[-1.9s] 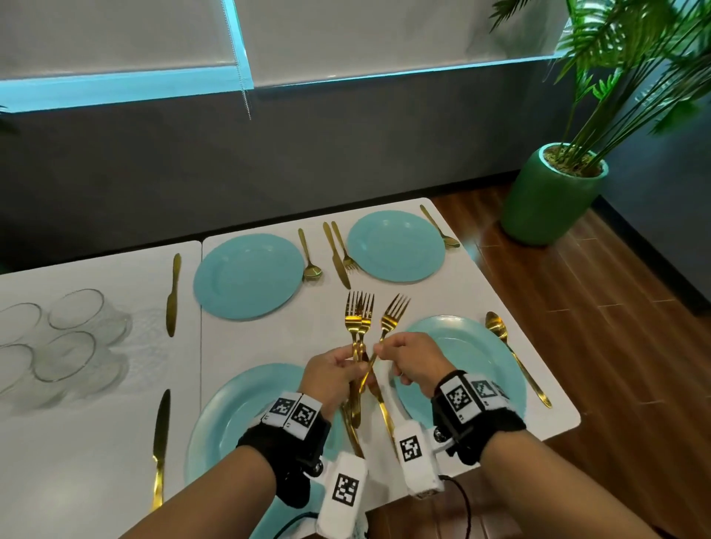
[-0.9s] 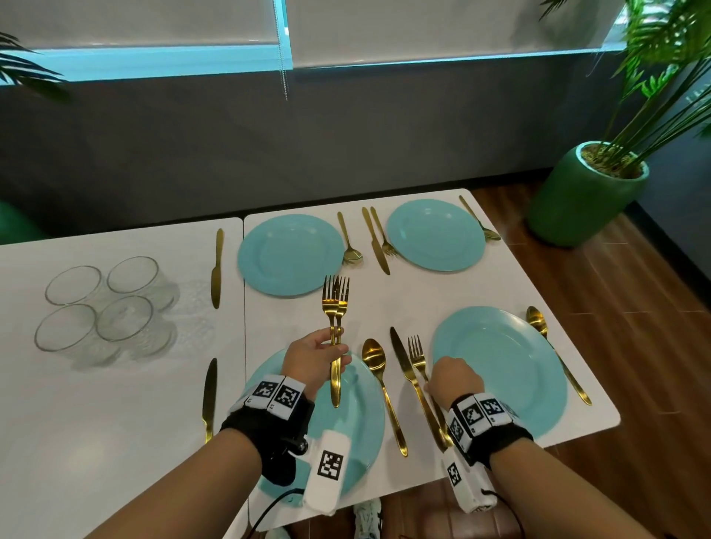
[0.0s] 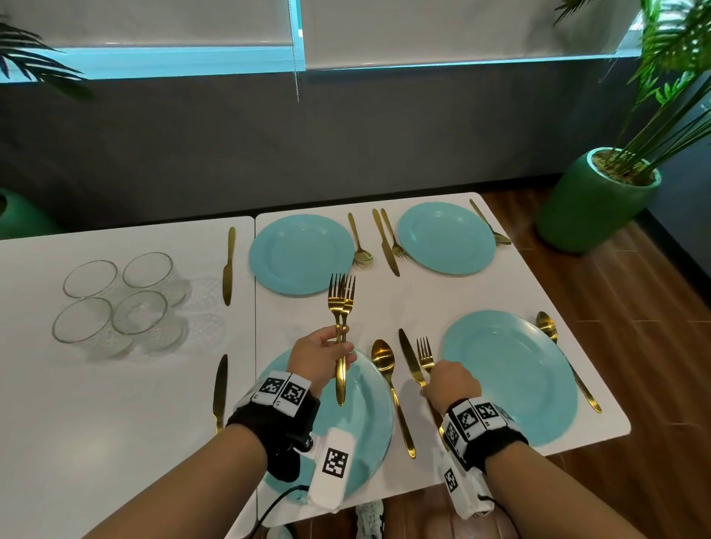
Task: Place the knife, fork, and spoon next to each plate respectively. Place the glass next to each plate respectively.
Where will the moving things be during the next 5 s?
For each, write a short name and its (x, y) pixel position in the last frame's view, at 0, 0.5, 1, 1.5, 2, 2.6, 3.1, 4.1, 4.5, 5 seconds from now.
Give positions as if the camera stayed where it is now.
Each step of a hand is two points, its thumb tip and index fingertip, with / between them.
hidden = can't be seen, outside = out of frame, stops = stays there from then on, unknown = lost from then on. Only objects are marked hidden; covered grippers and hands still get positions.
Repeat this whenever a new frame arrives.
gold fork: (344, 333) (338, 335) (303, 345) (257, 409) (248, 425) (238, 432) (234, 408) stops
gold fork: (338, 333) (330, 335) (291, 347) (162, 368) (151, 387) (170, 375) (203, 326) (247, 261) (241, 250) (238, 249)
left hand: (349, 344)/(349, 329) (340, 344)/(340, 331) (296, 360)/(300, 347) (164, 378)/(161, 367) (151, 393)/(148, 382) (166, 381)/(160, 367) (185, 373)/(180, 345) (110, 264)/(108, 257) (105, 272)/(103, 266) (83, 282)/(81, 275)
right hand: (425, 382)/(436, 383) (408, 364)/(421, 368) (295, 344)/(297, 352) (251, 397)/(254, 386) (238, 416)/(236, 427) (205, 375)/(217, 379) (182, 365)/(187, 364) (234, 252)/(242, 251) (238, 246)/(232, 249) (215, 244)/(227, 245)

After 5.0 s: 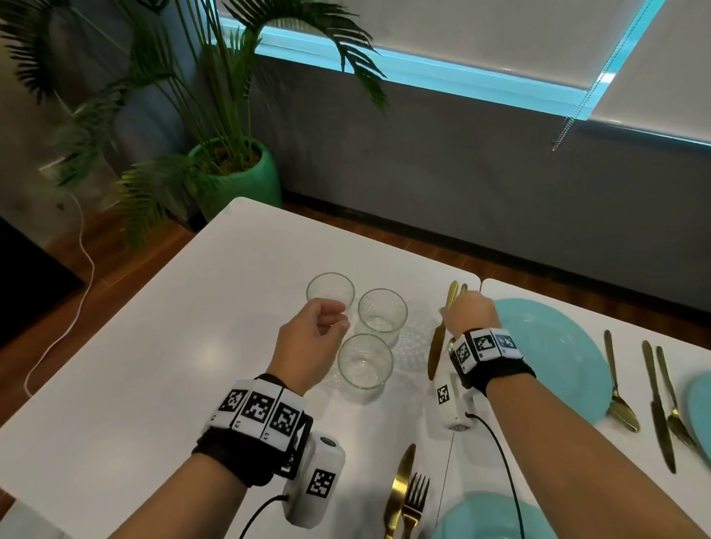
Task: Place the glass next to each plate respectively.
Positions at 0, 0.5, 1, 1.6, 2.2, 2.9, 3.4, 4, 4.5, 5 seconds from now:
clear drinking glass: (311, 345) (311, 345) (313, 347) (326, 349) (543, 407) outside outside outside outside outside
clear drinking glass: (366, 367) (366, 367) (364, 367) (416, 372) outside outside outside outside stops
left hand: (343, 316)/(341, 304) (316, 377)/(274, 333) (329, 376)/(302, 326) (351, 385)/(326, 329) (564, 461)/(530, 377) outside/(689, 462) outside/(704, 479) outside outside outside
right hand: (448, 306)/(458, 311) (358, 412)/(399, 361) (338, 394)/(379, 348) (390, 401)/(425, 359) outside outside outside outside outside outside

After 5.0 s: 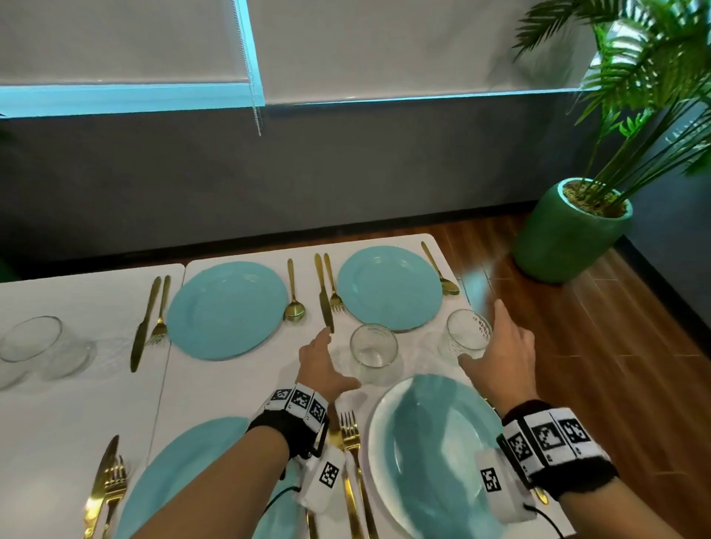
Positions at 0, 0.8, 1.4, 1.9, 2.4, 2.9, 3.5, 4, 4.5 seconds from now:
clear drinking glass: outside outside outside (4, 357) (91, 354) (140, 360) (141, 376) (137, 389) (136, 389)
clear drinking glass: (42, 347) (42, 347) (53, 346) (73, 339) (258, 351) (295, 355) stops
left hand: (360, 379)/(326, 328) outside (11, 380)/outside (24, 375)/outside (109, 378)/(84, 349) (158, 384)/(131, 353) (155, 401)/(131, 370) (148, 419)/(124, 386) (156, 418)/(116, 391)
right hand: (461, 355)/(495, 301) (25, 386)/(92, 328) (25, 377)/(76, 330) (47, 374)/(93, 330) (237, 378)/(273, 342) (274, 381)/(311, 347) (285, 393)/(325, 353) (293, 403)/(326, 359) (296, 405)/(333, 361)

